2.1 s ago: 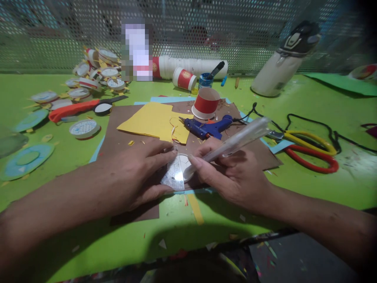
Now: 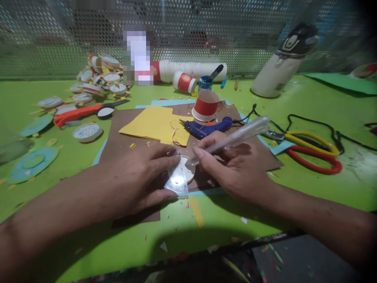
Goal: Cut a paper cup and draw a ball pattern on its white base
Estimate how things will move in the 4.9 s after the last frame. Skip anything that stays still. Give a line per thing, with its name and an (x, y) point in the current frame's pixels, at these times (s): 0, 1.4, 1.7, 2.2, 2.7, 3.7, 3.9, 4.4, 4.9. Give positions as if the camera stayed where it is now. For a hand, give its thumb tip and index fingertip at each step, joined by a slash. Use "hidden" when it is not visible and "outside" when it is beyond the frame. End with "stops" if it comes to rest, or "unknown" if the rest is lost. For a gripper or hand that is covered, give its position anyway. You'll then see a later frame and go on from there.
clear plastic pen: (231, 141) (228, 144) (229, 146) (229, 147) (229, 147) (232, 150) stops
left hand: (172, 189)/(182, 164) (173, 189)/(184, 165) (175, 188)/(182, 165) (174, 188)/(179, 170) (174, 189)/(181, 169) (176, 188)/(177, 174) stops
right hand: (196, 150)/(200, 159) (192, 154)/(194, 161) (193, 156)/(195, 164) (192, 156)/(195, 165) (192, 157)/(194, 165) (195, 162)/(197, 170) (194, 163)/(196, 172) (194, 162)/(197, 173) (195, 164)/(198, 176)

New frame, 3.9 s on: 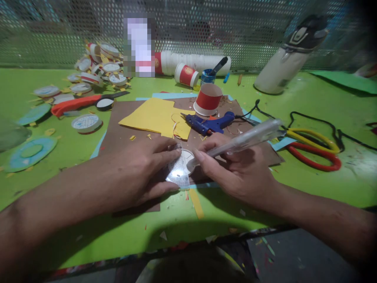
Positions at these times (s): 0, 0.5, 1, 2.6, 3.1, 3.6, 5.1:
clear plastic pen: (236, 143) (235, 144) (236, 144) (234, 141) (234, 141) (234, 141) (226, 143)
small transparent ruler: (178, 171) (178, 172) (178, 172) (171, 174) stops
left hand: (176, 180)/(179, 167) (177, 179)/(177, 167) (175, 179)/(179, 165) (167, 182)/(179, 160) (167, 182)/(178, 162) (165, 182)/(184, 157) (166, 181)/(184, 157)
right hand: (195, 155)/(197, 164) (196, 154)/(198, 165) (197, 156)/(199, 168) (198, 152)/(202, 166) (197, 153)/(202, 166) (195, 148)/(195, 153) (191, 150)/(191, 154)

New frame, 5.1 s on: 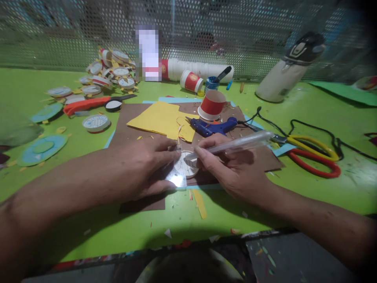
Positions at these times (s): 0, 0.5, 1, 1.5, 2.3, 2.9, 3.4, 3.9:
clear plastic pen: (230, 146) (229, 146) (229, 144) (228, 145) (228, 151) (234, 151) (236, 152) (259, 144)
left hand: (172, 180)/(189, 158) (173, 180)/(186, 163) (176, 179)/(182, 167) (174, 180)/(183, 166) (172, 180)/(186, 164) unknown
right hand: (197, 152)/(197, 155) (195, 151)/(194, 158) (195, 149)/(195, 154) (196, 150)/(196, 156) (194, 155)/(192, 162) (197, 158)/(201, 174) (198, 160)/(204, 179) (208, 148)/(207, 158)

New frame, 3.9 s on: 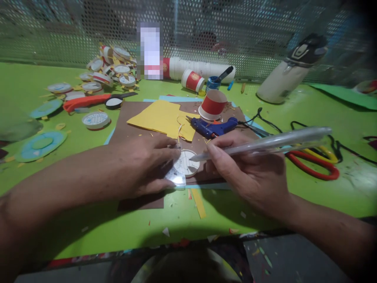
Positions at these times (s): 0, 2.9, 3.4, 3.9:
clear plastic pen: (259, 145) (218, 162) (210, 168) (204, 164)
small transparent ruler: (175, 173) hidden hidden (154, 150)
right hand: (208, 147)/(207, 158) (188, 171)/(196, 148) (189, 177)/(184, 155) (183, 177)/(193, 155)

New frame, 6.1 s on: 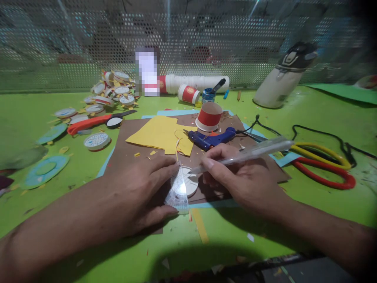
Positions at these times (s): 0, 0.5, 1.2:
clear plastic pen: (240, 157) (231, 162) (227, 165)
right hand: (200, 161)/(205, 171) (194, 165)/(197, 175) (192, 168)/(192, 175)

